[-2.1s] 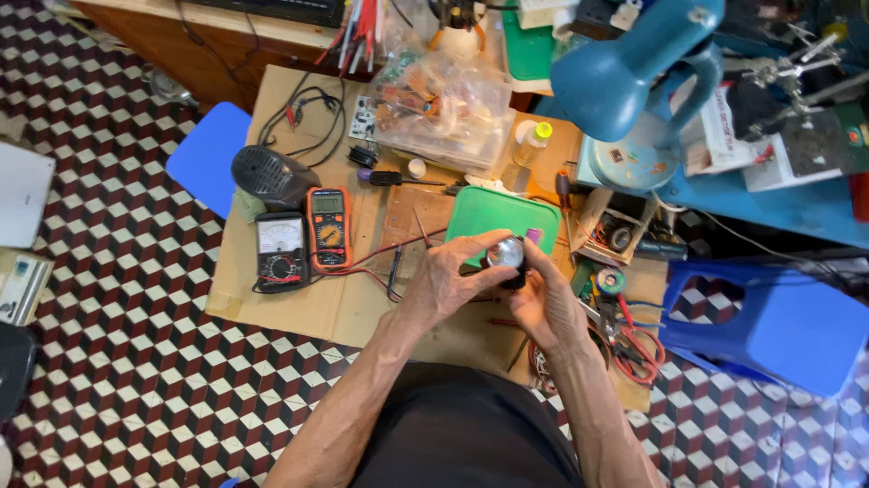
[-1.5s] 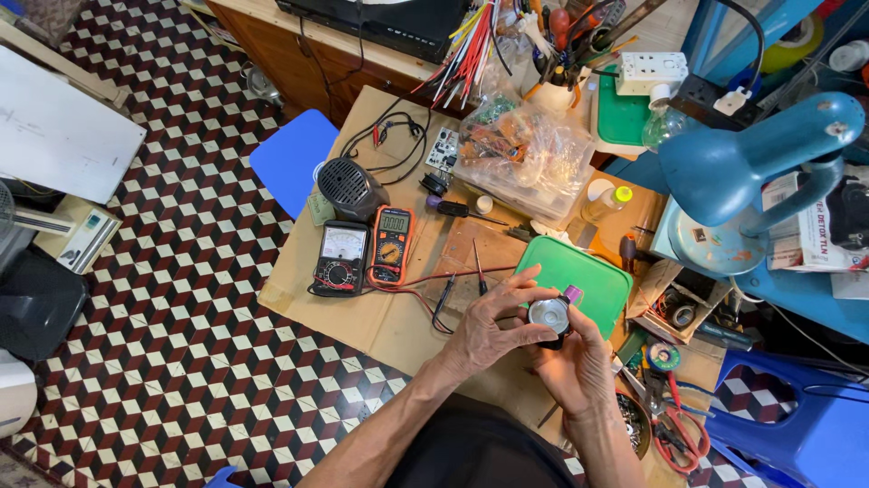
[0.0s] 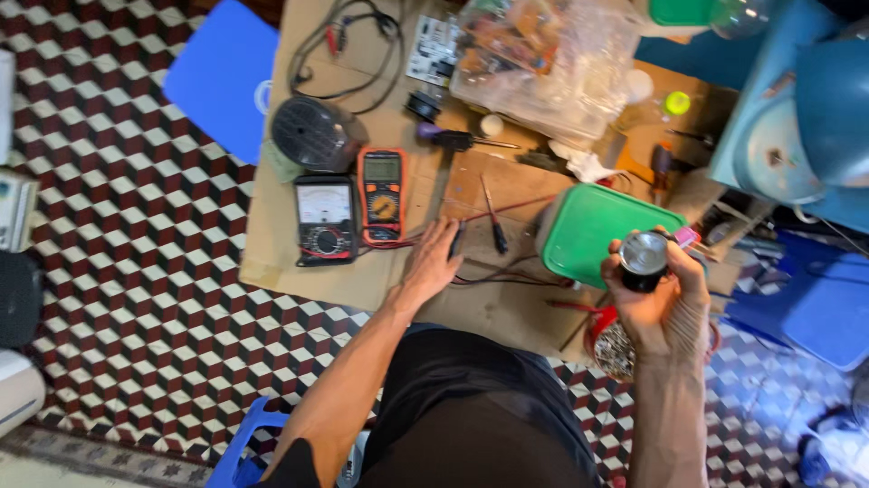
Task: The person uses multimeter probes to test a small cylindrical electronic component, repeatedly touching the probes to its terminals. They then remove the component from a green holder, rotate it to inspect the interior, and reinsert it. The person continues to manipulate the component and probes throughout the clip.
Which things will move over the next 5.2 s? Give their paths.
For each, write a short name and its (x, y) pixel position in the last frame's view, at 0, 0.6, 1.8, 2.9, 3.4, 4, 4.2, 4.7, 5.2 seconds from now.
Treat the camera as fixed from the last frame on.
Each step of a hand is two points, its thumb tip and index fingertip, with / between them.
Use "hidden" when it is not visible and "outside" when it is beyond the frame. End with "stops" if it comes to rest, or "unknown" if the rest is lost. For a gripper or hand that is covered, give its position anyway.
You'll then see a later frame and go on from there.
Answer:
black headlamp housing with reflector: (644, 260) (610, 269) (595, 257) (599, 277) (632, 295) (655, 304) (656, 299) (631, 283) (627, 274)
gold bezel ring: hidden hidden hidden (496, 223) (646, 294) (643, 300) (640, 297) (618, 282) (607, 267)
purple cylindrical battery: (684, 237) (643, 242) (627, 228) (640, 251) (676, 271) (690, 274) (691, 272) (658, 249) (663, 249)
left hand: (464, 258)/(457, 220) (381, 177)/(349, 162) (371, 174)/(366, 169) (495, 245)/(483, 221) (648, 323)/(627, 283) (648, 338)/(648, 275) (645, 333)/(648, 270) (625, 317)/(618, 259) (614, 301)/(603, 250)
right hand: (683, 255)/(667, 237) (637, 257)/(622, 238) (622, 245)/(607, 228) (633, 273)/(612, 245) (666, 286)/(652, 257) (668, 283)/(655, 264) (663, 282)/(644, 263) (646, 268)/(635, 240) (649, 267)/(644, 238)

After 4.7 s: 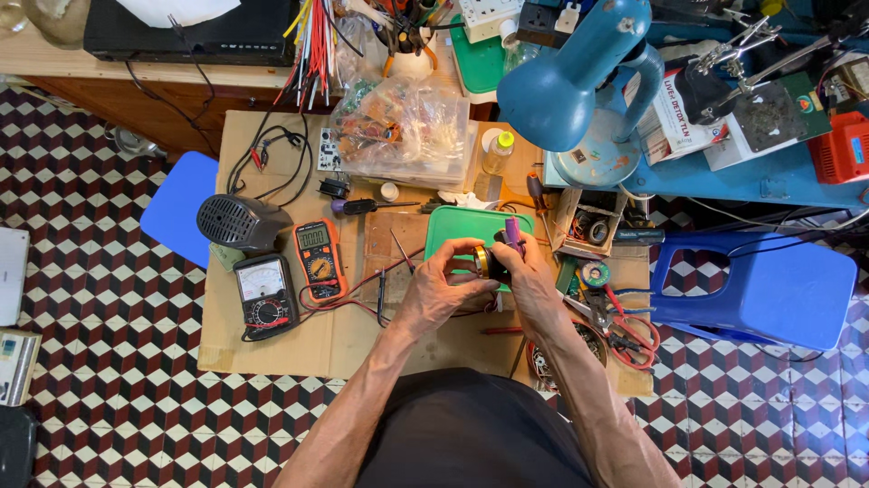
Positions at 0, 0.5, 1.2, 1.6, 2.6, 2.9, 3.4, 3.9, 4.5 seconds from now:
black headlamp housing with reflector: (498, 262) (497, 257) (495, 250) (491, 252) (492, 253) (498, 252) (517, 244) (525, 229) (511, 234)
gold bezel ring: (482, 260) (480, 256) (477, 253) (478, 254) (479, 251) (484, 253) (501, 244) (508, 226) (494, 231)
purple cylindrical battery: (512, 232) (515, 231) (512, 229) (509, 227) (511, 232) (514, 229) (538, 225) (549, 233) (533, 234)
left hand: (493, 285)/(480, 245) (489, 279)/(478, 246) (484, 268)/(480, 241) (468, 256)/(480, 245) (476, 261)/(477, 236) (471, 252)/(485, 251) (488, 233)/(502, 233) (500, 241)/(509, 206) (491, 223)/(506, 225)
right hand: (502, 246)/(500, 233) (503, 244)/(507, 230) (500, 242)/(505, 232) (496, 240)/(503, 228) (503, 239)/(500, 246) (504, 240)/(508, 229) (517, 242)/(523, 220) (521, 248)/(525, 218) (506, 256)/(524, 219)

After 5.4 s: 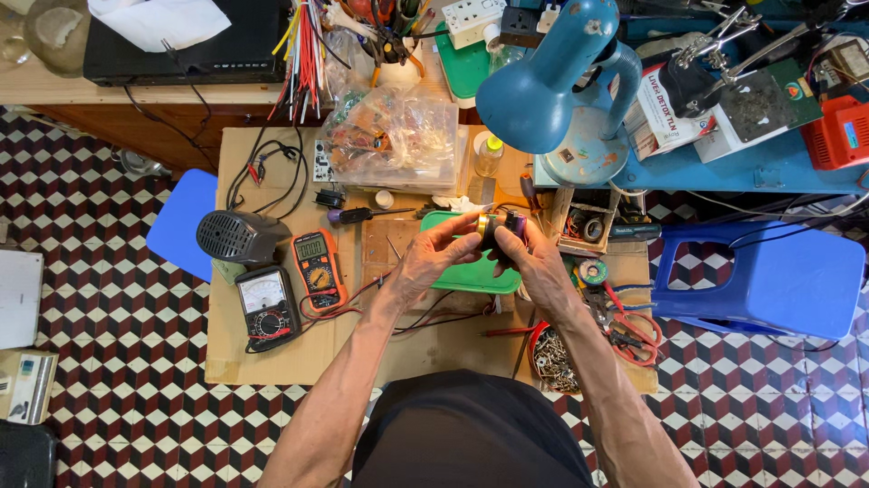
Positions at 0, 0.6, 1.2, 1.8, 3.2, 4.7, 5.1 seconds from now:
black headlamp housing with reflector: (501, 232) (492, 232) (498, 235) (499, 238) (500, 254) (512, 253) (513, 258)
gold bezel ring: (485, 230) (477, 231) (483, 235) (483, 237) (484, 254) (497, 250) (496, 258)
left hand: (474, 238)/(483, 211) (468, 222)/(482, 226) (477, 224)/(487, 232) (479, 252)/(485, 213) (500, 286)/(491, 214) (512, 280)/(495, 231) (514, 284)/(502, 231)
right hand: (501, 233)/(493, 232) (491, 245)/(495, 222) (500, 246)/(503, 224) (501, 248)/(498, 228) (520, 239)/(495, 247) (533, 239)/(507, 231) (532, 247)/(509, 238)

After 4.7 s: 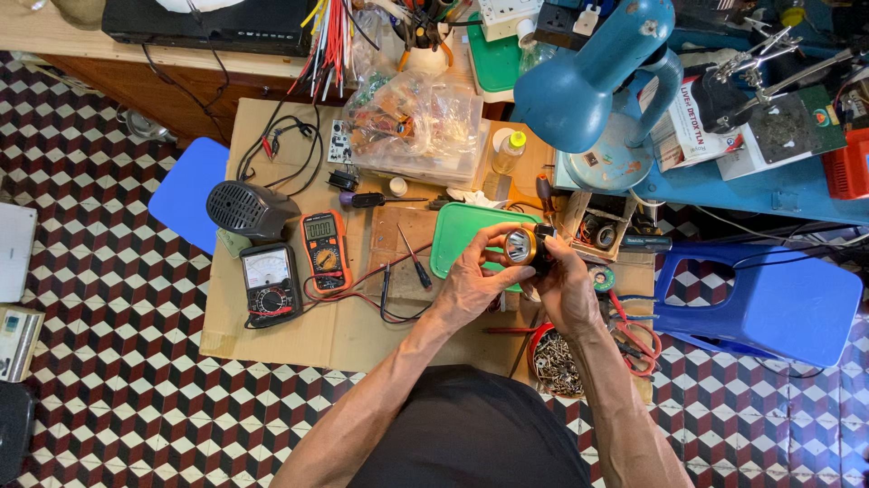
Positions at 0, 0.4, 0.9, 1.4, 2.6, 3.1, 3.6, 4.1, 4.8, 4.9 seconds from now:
black headlamp housing with reflector: (532, 249) (533, 254) (524, 257) (517, 257) (484, 264) (485, 254) (496, 245) (480, 249) (487, 242) (487, 242)
gold bezel ring: (519, 245) (518, 253) (507, 254) (500, 256) (468, 266) hidden hidden hidden hidden hidden
purple cylindrical battery: hidden hidden hidden hidden (502, 252) (501, 248) (512, 242) (491, 243) (495, 235) (495, 235)
left hand: (533, 276)/(517, 226) (534, 281)/(526, 226) (512, 285)/(501, 228) (501, 290)/(492, 224) (489, 300)/(483, 259) (486, 279)/(475, 245) (480, 273)/(484, 224) (459, 252)/(470, 236) (472, 250)/(472, 245) (474, 252)/(474, 244)
right hand: (555, 238)/(527, 228) (552, 245)/(529, 235) (534, 242)/(516, 239) (526, 239)/(508, 244) (489, 275)/(495, 235) (479, 256)/(502, 223) (484, 249)/(515, 228) (480, 273)/(501, 238) (498, 250)/(507, 238) (497, 249)/(507, 234)

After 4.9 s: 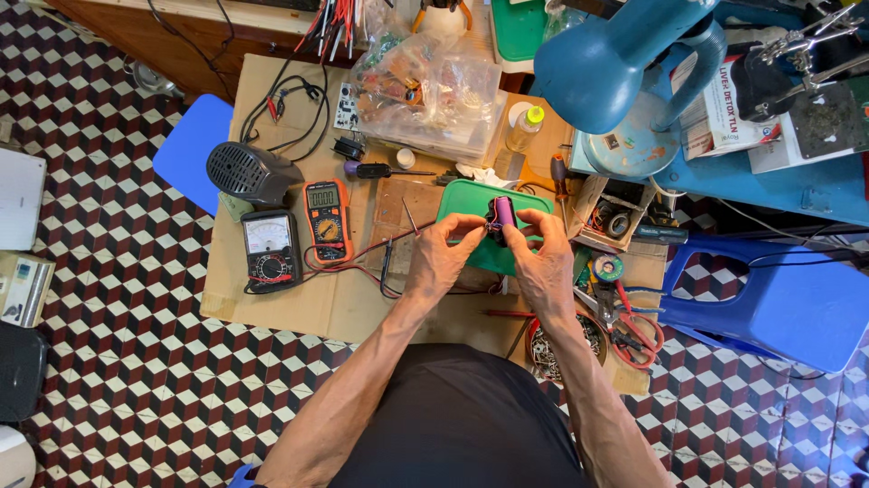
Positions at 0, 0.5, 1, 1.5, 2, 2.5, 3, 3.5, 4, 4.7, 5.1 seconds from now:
black headlamp housing with reflector: (496, 221) (494, 225) (496, 232) (503, 227) (476, 232) (471, 230) (486, 220) (500, 225) (502, 218) (519, 198) (524, 196)
gold bezel ring: hidden hidden (478, 233) (484, 233) (458, 236) (454, 232) hidden hidden hidden hidden hidden
purple cylindrical battery: (505, 214) (506, 222) (516, 221) (524, 215) (500, 229) (501, 226) (498, 249) (512, 249) (524, 249) (553, 216) (553, 213)
left hand: (481, 231)/(482, 222) (500, 258)/(476, 203) (516, 254)/(497, 215) (513, 256)/(495, 213) (481, 258)/(469, 217) (465, 245)/(467, 217) (472, 230)/(474, 207) (487, 225)/(492, 206) (490, 230)/(498, 204) (505, 205)/(513, 181) (510, 197)/(520, 180)
right hand: (506, 229)/(518, 214) (510, 225)/(514, 216) (533, 222)/(527, 215) (527, 228)/(523, 216) (520, 229)/(512, 215) (501, 237)/(500, 212) (506, 244)/(507, 232) (515, 239)/(517, 222) (532, 223)/(527, 226) (546, 195)/(545, 195) (548, 192)/(545, 190)

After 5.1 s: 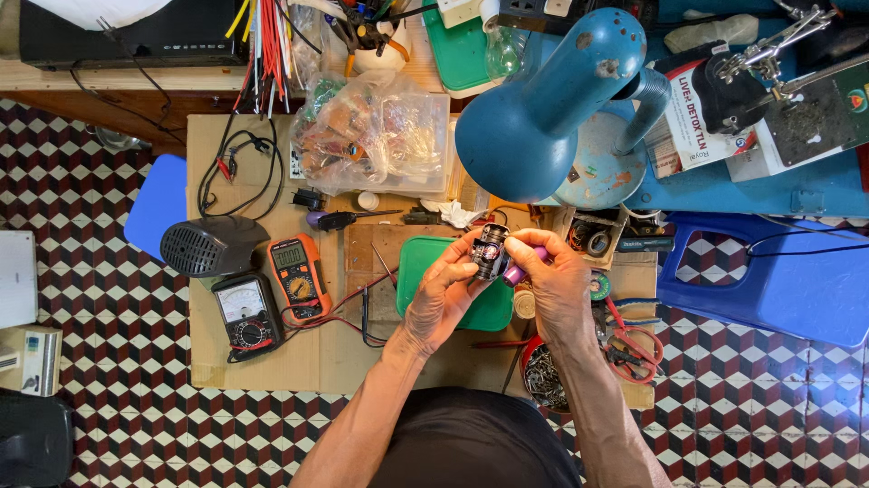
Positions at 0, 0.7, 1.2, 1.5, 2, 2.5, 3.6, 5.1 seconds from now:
black headlamp housing with reflector: (489, 252) (489, 254) (486, 252) (487, 256) (487, 259) (494, 265) (475, 295) (462, 289)
purple cylindrical battery: (523, 266) (520, 270) (518, 263) (517, 258) (517, 262) (520, 264) (500, 304) (493, 316)
left hand: (471, 264)/(483, 231) (472, 268)/(482, 230) (466, 263)/(480, 234) (477, 267)/(482, 233) (485, 272)/(484, 239) (484, 283)/(485, 247) (461, 297)/(466, 276) (460, 315)/(455, 290)
right hand: (514, 244)/(512, 238) (508, 246)/(507, 239) (495, 246)/(498, 243) (494, 244)/(499, 237) (493, 251)/(501, 242) (493, 257)/(526, 244) (478, 295)/(495, 274) (482, 292)/(495, 286)

